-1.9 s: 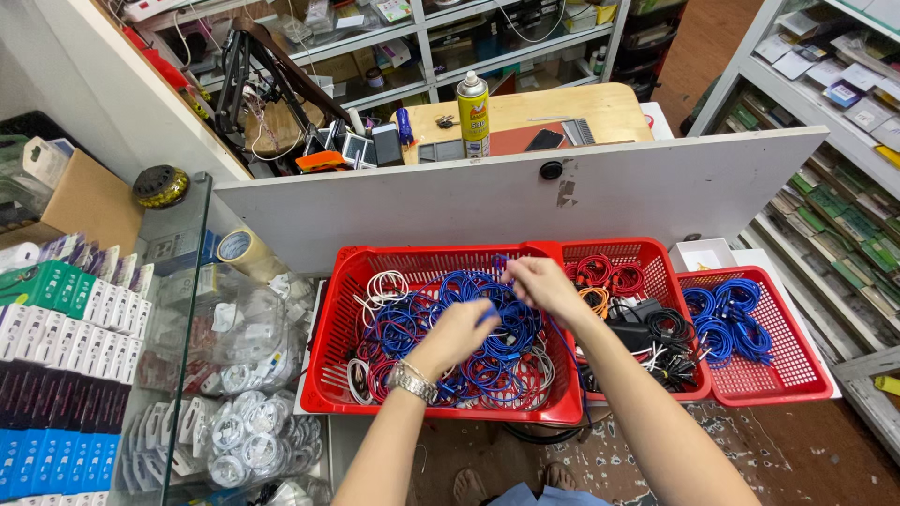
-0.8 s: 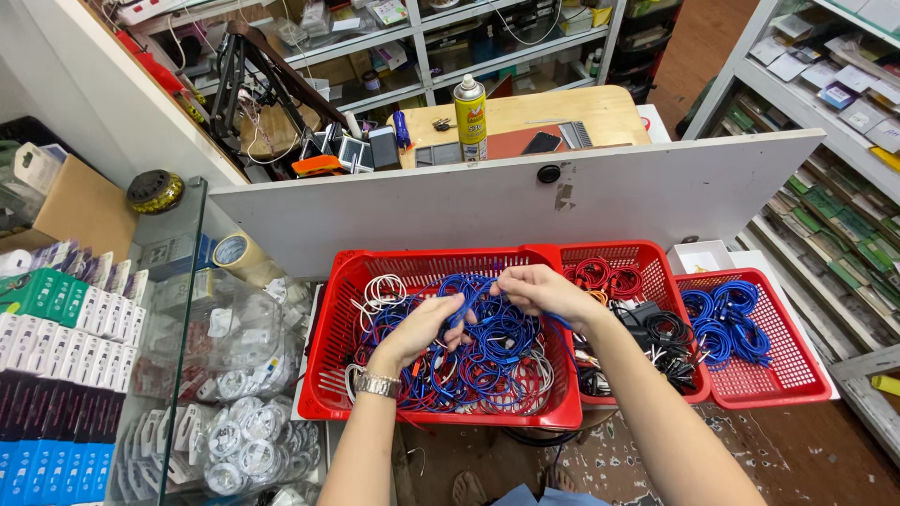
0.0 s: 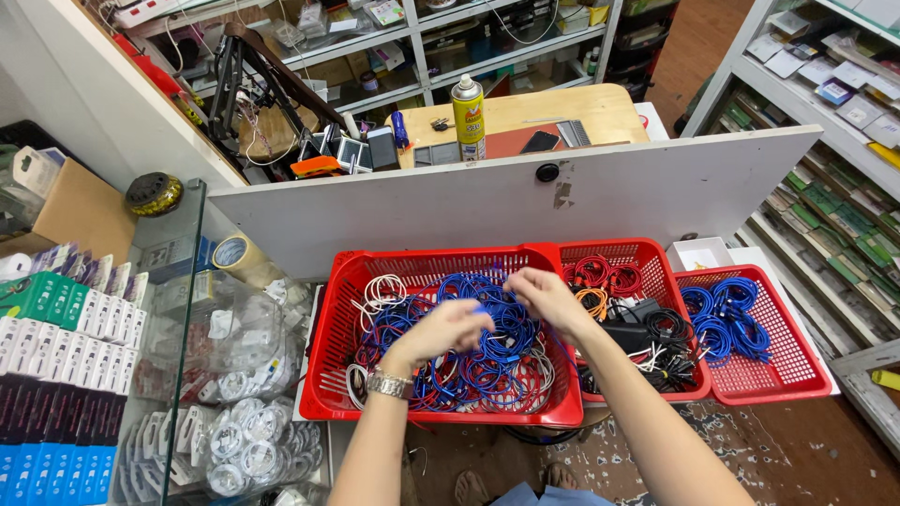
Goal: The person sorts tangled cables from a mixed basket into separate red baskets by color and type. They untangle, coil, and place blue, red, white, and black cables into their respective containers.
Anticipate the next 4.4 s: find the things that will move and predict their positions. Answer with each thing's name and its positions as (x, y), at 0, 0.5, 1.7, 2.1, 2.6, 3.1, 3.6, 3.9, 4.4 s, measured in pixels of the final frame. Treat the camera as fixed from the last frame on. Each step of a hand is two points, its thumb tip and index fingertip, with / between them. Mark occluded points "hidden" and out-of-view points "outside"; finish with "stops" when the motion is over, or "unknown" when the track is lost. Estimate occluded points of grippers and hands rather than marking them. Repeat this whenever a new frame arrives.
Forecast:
blue braided cable: (489, 309) (455, 302) (434, 280) (467, 299) (501, 330) (429, 282) (415, 263) (474, 314) (481, 300)
left hand: (483, 317)/(482, 331) (429, 281)/(437, 293) (405, 255)/(409, 257) (446, 272)/(453, 275) (498, 317)/(488, 337) (398, 257)/(402, 263) (417, 249)/(424, 247) (474, 301)/(475, 331) (489, 280)/(497, 300)
right hand: (514, 281)/(509, 293) (499, 310)/(485, 308) (578, 345)/(571, 352) (549, 315)/(547, 273) (511, 321)/(504, 329) (538, 338)/(533, 340) (472, 399)/(465, 395) (534, 272)/(532, 269) (488, 309)/(489, 300)

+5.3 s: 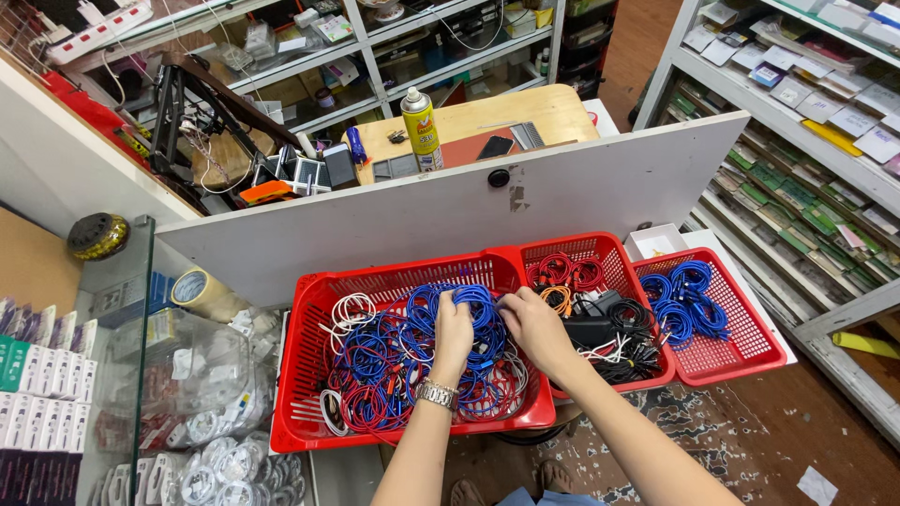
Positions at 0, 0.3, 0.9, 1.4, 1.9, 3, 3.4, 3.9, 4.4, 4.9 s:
blue braided cable: (475, 304) (493, 307) (580, 298) (672, 280) (666, 273) hidden hidden hidden hidden hidden
red braided cable: hidden hidden hidden hidden hidden (386, 362) (377, 323) (364, 260) (388, 288) (391, 234)
left hand: (459, 303)/(464, 297) (476, 304)/(482, 304) (567, 298)/(570, 294) (664, 298)/(661, 275) (654, 287)/(656, 276) (350, 346)/(359, 341) (365, 346)/(381, 358) (335, 334)/(338, 328) (368, 259)/(389, 261) (357, 252)/(378, 258)
right hand: (502, 313)/(502, 305) (514, 302)/(505, 299) (584, 307)/(586, 301) (678, 274)/(684, 264) (658, 268)/(669, 248) (403, 367)/(401, 354) (378, 306)/(383, 297) (373, 246)/(372, 265) (403, 302)/(393, 296) (440, 217)/(432, 223)

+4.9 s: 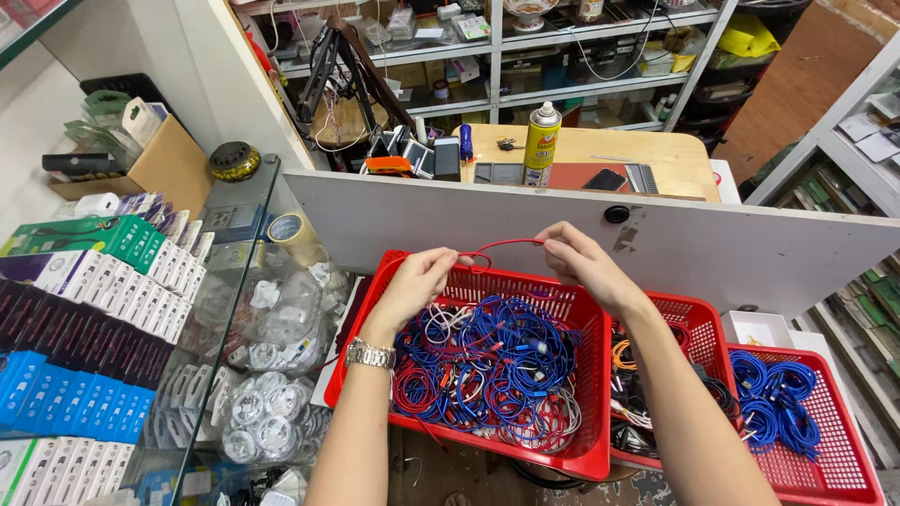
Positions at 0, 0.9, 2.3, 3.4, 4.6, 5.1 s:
red braided cable: (495, 245) (518, 251) (546, 321) (538, 294) (520, 320) (491, 266)
left hand: (460, 253)/(476, 264) (463, 296)/(465, 300) (524, 316)/(530, 330) (509, 322)/(514, 350) (509, 309)/(508, 324) (507, 265)/(513, 271)
right hand: (548, 242)/(535, 245) (587, 257)/(578, 266) (575, 340)/(558, 330) (587, 272)/(582, 269) (542, 334)/(535, 338) (522, 349)/(513, 359)

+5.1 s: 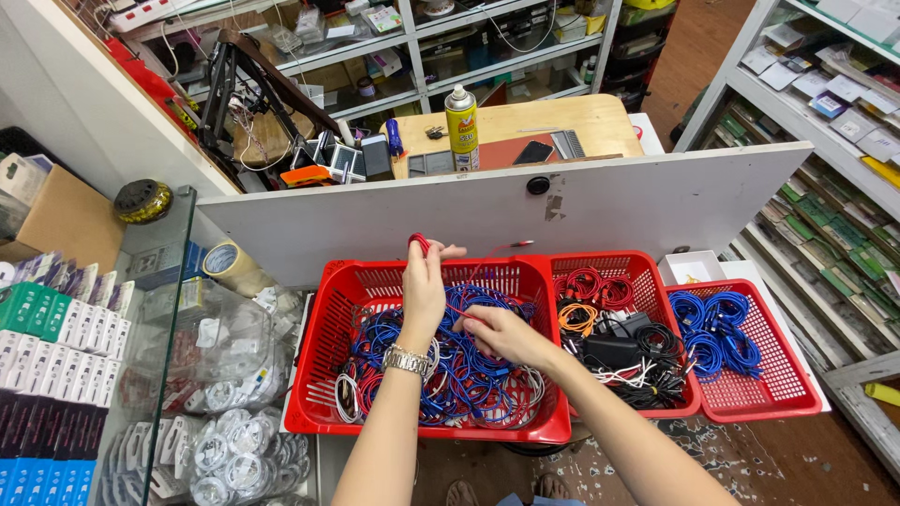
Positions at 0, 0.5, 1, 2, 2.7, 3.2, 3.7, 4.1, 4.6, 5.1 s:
red braided cable: (422, 250) (456, 302) (468, 305) (451, 293) (471, 295) (512, 304) (556, 275) (587, 273) (579, 270) (575, 282)
left hand: (436, 245)/(444, 250) (431, 283)/(439, 305) (458, 305)/(459, 326) (440, 282)/(453, 296) (479, 289)/(475, 303) (508, 287)/(517, 294) (557, 267)/(548, 258) (578, 278)/(580, 264) (572, 281)/(576, 267) (411, 305)/(417, 305)
right hand: (467, 324)/(462, 336) (505, 272)/(502, 273) (493, 297)/(495, 296) (477, 326)/(474, 324) (497, 311)/(495, 312) (519, 298)/(509, 283) (567, 291)/(573, 276) (594, 272)/(595, 264) (579, 261)/(583, 252) (465, 313)/(462, 314)

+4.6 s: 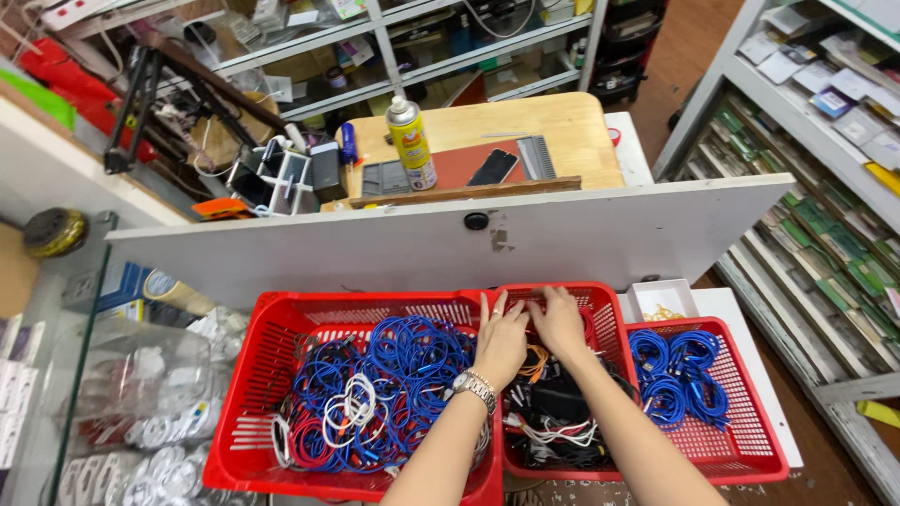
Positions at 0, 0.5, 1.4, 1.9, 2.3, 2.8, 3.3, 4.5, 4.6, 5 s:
blue braided cable: hidden (390, 355) (368, 334) (367, 330) (352, 332) (374, 330) (382, 359) (326, 336) (330, 342) (376, 370)
left hand: (518, 331)/(524, 313) (336, 360)/(345, 357) (345, 329)/(366, 338) (331, 338)/(341, 339) (313, 320)/(326, 317) (326, 338)/(341, 333) (367, 363)/(365, 354) (230, 322)/(251, 321) (207, 335)/(225, 330) (331, 353)/(348, 338)
right hand: (531, 302)/(537, 291) (400, 364)/(400, 362) (357, 339)/(370, 325) (397, 327)/(397, 318) (429, 348)/(428, 338) (398, 341)/(407, 343) (393, 352)/(400, 356) (433, 367)/(439, 384) (453, 369)/(461, 384) (458, 397)/(448, 340)

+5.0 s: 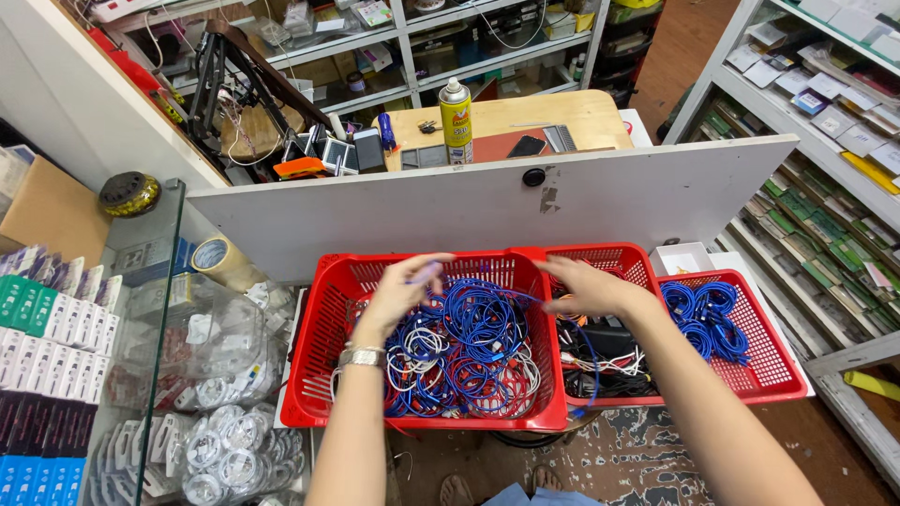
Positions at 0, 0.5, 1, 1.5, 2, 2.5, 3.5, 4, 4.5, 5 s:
blue braided cable: (471, 285) (504, 294) (486, 281) (497, 270) (492, 275) (449, 278) (471, 262) (463, 272) (469, 274) (469, 312)
left hand: (433, 269)/(446, 260) (449, 303)/(449, 303) (446, 292)/(424, 300) (477, 291)/(483, 293) (474, 296)/(477, 317) (459, 269)/(470, 283) (469, 245)/(485, 257) (459, 252)/(475, 261) (454, 254)/(466, 272) (476, 299)/(471, 329)
right hand: (540, 309)/(529, 264) (573, 321)/(556, 296) (541, 282)/(543, 297) (533, 262)/(529, 272) (536, 245)/(530, 250) (477, 322)/(474, 333) (483, 317)/(473, 334) (476, 322)/(465, 337) (496, 275)/(487, 281) (498, 303)/(492, 306)

